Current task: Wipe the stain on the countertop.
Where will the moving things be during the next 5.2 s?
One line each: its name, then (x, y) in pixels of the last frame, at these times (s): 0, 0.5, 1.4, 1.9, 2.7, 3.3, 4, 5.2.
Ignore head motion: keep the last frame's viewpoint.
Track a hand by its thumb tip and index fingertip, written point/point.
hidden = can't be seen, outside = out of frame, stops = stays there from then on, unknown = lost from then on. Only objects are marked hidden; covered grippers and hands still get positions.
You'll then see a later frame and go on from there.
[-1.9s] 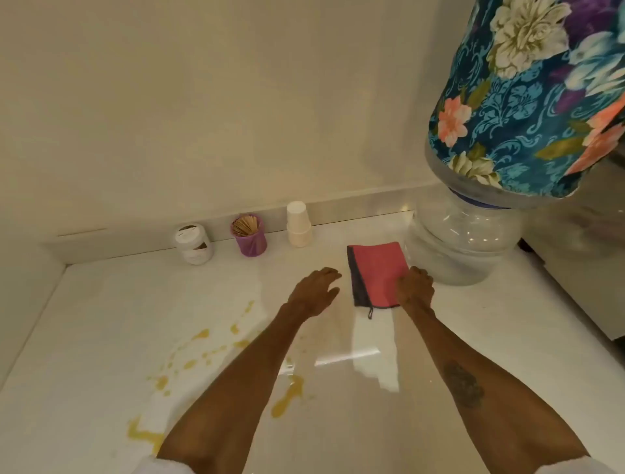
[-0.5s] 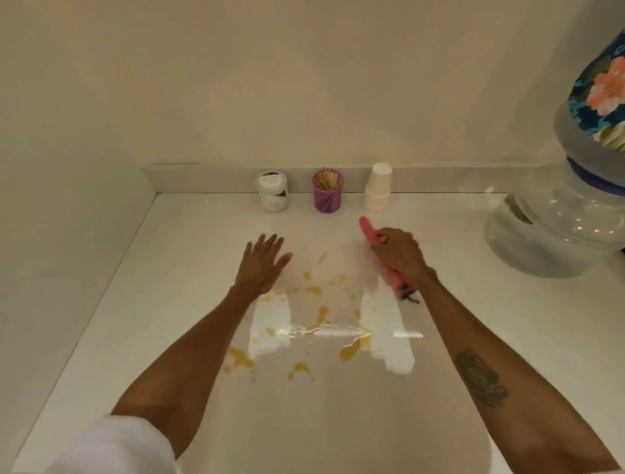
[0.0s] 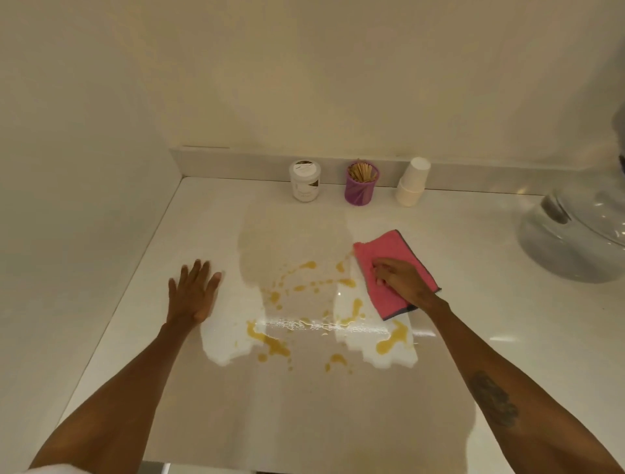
pink rag with dark trim: (394, 274) (397, 257) (278, 282) (282, 291) (281, 357) (339, 355) (425, 324) (372, 377)
left hand: (214, 280)/(206, 265) (211, 284)/(203, 263) (212, 286)/(209, 264) (211, 286)/(209, 265) (213, 287)/(209, 266) (250, 280)/(243, 262) (253, 280)/(247, 261) (255, 279)/(249, 262)
right hand: (378, 269)/(375, 267) (374, 249)/(382, 229) (256, 299)/(252, 276) (256, 300)/(253, 276) (257, 386)/(244, 360) (308, 355)/(307, 327) (388, 305)/(399, 284) (350, 370)/(354, 341)

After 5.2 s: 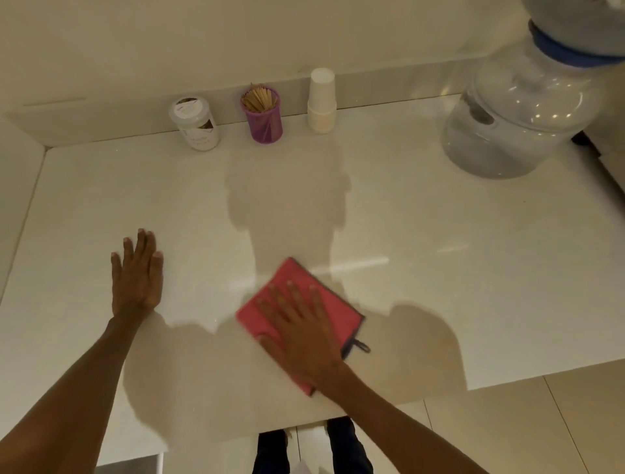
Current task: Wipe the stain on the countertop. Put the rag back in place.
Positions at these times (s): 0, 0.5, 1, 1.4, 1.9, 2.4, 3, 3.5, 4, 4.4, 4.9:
pink rag with dark trim: (301, 324) (344, 206) (406, 204) (353, 159) (243, 186) (206, 246) (210, 308) (207, 307) (174, 274) (218, 259) (321, 198)
left hand: (154, 254)/(145, 235) (154, 249)/(145, 233) (155, 249)/(147, 232) (152, 249)/(145, 229) (149, 251)/(140, 230) (144, 253)/(137, 232) (141, 262)/(142, 243) (123, 264)/(142, 255) (106, 258)/(173, 261) (163, 233)/(199, 238) (272, 160)/(298, 175)
right hand: (275, 323)/(278, 293) (311, 207)/(321, 186) (374, 193)/(390, 171) (318, 155)/(334, 135) (209, 184)/(225, 161) (166, 257)/(175, 225) (179, 341)/(180, 319) (184, 326)/(188, 315) (170, 255)/(154, 240) (248, 236)/(236, 228) (351, 169)/(341, 170)

